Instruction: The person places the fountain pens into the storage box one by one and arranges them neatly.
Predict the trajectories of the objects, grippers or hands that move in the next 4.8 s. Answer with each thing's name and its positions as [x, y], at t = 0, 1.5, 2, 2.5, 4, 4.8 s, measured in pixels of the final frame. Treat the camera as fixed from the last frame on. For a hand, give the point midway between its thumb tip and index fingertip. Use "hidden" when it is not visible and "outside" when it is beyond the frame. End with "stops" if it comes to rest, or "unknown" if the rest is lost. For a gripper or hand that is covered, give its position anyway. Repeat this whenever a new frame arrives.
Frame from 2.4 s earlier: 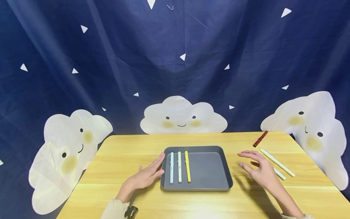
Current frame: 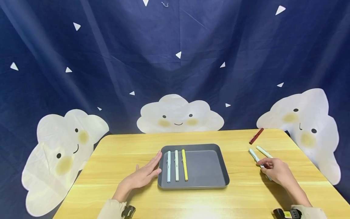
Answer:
light blue fountain pen: [260, 164] [246, 155] [237, 156] [230, 157] [206, 157] [196, 160]
right hand: [259, 168] [247, 159] [238, 159] [230, 161] [205, 162] [194, 165]

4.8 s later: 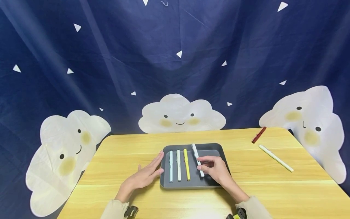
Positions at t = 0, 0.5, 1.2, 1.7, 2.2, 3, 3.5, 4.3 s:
right hand: [196, 165] [193, 167] [193, 169] [196, 166] [203, 165] [235, 147] [255, 145] [275, 157]

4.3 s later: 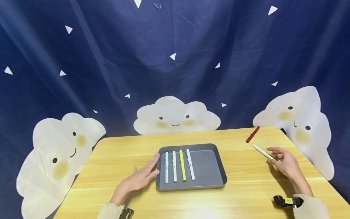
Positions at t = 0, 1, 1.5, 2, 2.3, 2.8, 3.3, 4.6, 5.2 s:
cream white fountain pen: [269, 156] [266, 153] [261, 148] [256, 144] [252, 143] [240, 144] [228, 146] [205, 157] [200, 162]
right hand: [268, 156] [267, 156] [260, 149] [255, 146] [251, 144] [238, 147] [227, 149] [204, 161] [198, 165]

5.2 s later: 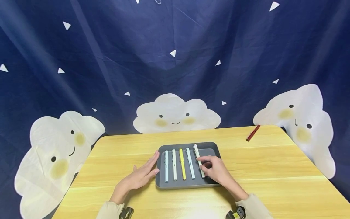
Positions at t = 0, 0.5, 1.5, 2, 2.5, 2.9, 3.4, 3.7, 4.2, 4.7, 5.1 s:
dark red fountain pen: [253, 133] [253, 133] [253, 133] [253, 133] [253, 133] [253, 133] [253, 133] [253, 133] [253, 134] [251, 135] [247, 140]
right hand: [198, 164] [197, 165] [197, 165] [202, 159] [216, 150] [230, 144] [247, 140] [250, 139] [254, 134] [249, 135] [245, 140]

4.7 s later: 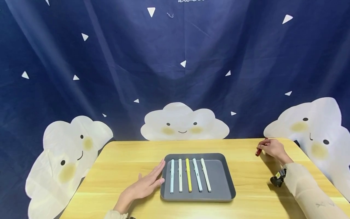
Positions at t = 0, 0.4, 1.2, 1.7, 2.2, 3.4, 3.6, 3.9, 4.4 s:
dark red fountain pen: [261, 147] [257, 152] [248, 153] [249, 154] [249, 150] [245, 150] [245, 149] [243, 150] [242, 151]
right hand: [260, 147] [255, 151] [246, 152] [247, 151] [247, 145] [244, 152] [244, 150] [244, 150] [242, 153]

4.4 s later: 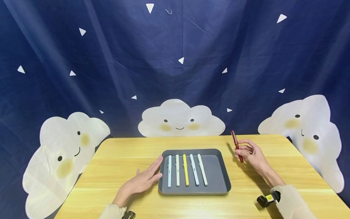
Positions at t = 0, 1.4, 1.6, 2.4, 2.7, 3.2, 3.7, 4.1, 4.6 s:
dark red fountain pen: [237, 147] [232, 146] [233, 147] [221, 154] [219, 156] [214, 159] [211, 162] [210, 164] [210, 167]
right hand: [237, 148] [232, 151] [232, 151] [222, 159] [219, 160] [214, 164] [210, 168] [209, 169] [209, 172]

